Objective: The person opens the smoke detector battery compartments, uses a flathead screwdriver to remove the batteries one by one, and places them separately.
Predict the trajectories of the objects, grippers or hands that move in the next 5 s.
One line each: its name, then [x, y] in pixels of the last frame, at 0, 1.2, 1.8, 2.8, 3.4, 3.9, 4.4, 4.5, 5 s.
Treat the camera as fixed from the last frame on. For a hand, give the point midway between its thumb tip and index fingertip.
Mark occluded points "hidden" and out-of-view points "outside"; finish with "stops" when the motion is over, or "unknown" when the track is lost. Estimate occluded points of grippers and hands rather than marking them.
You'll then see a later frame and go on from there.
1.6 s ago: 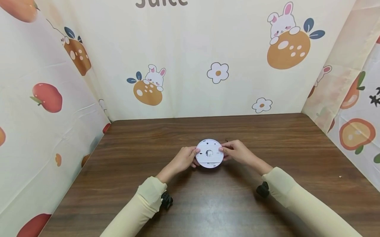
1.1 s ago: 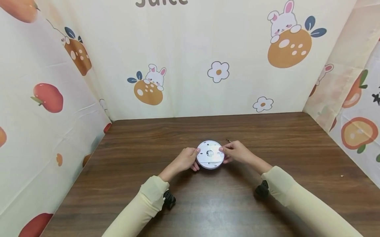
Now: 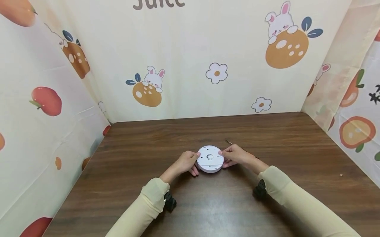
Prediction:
white oblong cover plate: [210, 157] [209, 157] [210, 157] [209, 157] [210, 157] [210, 157] [210, 157] [210, 157] [215, 149]
right hand: [219, 156] [216, 157] [217, 157] [216, 157] [217, 156] [216, 153] [217, 150] [217, 150] [223, 144]

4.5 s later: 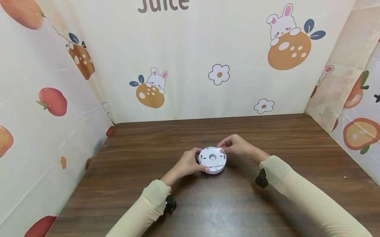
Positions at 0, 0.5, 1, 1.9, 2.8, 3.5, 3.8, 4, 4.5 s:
white oblong cover plate: [213, 157] [217, 150] [225, 140] [237, 135] stops
right hand: [220, 151] [225, 144] [234, 136] [246, 132] [247, 135] [248, 135] [248, 135] [249, 136] [242, 147]

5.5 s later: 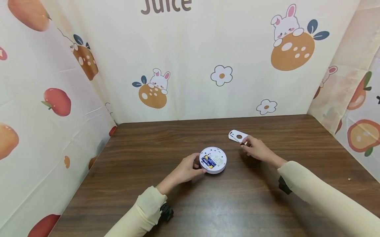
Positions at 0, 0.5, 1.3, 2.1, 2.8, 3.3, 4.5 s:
black and orange screwdriver: [244, 144] [239, 151] [234, 157] [233, 160] [237, 161] [238, 162] [236, 164]
right hand: [243, 146] [236, 153] [235, 159] [235, 163] [235, 165] [236, 166] [235, 168]

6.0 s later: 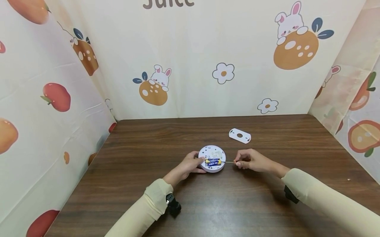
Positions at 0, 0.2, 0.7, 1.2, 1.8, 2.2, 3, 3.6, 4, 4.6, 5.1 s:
black and orange screwdriver: [236, 163] [237, 162] [239, 159] [240, 160] [238, 157] [237, 153] [229, 152] [237, 154] [237, 156] stops
blue and yellow battery: [214, 163] [214, 163] [215, 164] [219, 160] [214, 154] [212, 154] stops
right hand: [237, 166] [238, 166] [240, 162] [241, 164] [239, 159] [237, 156] [232, 153] [234, 157] stops

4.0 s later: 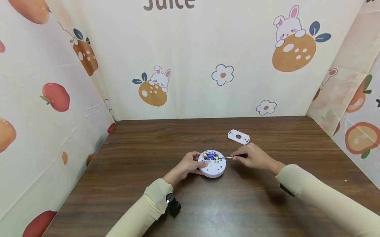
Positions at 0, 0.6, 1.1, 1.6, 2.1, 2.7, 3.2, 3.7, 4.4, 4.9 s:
black and orange screwdriver: [236, 157] [235, 157] [235, 158] [235, 159] [236, 158] [246, 153] [247, 152] [246, 153] [245, 153] hidden
right hand: [234, 158] [234, 160] [233, 160] [233, 160] [237, 160] [246, 155] [247, 154] [247, 155] [246, 151] [224, 150]

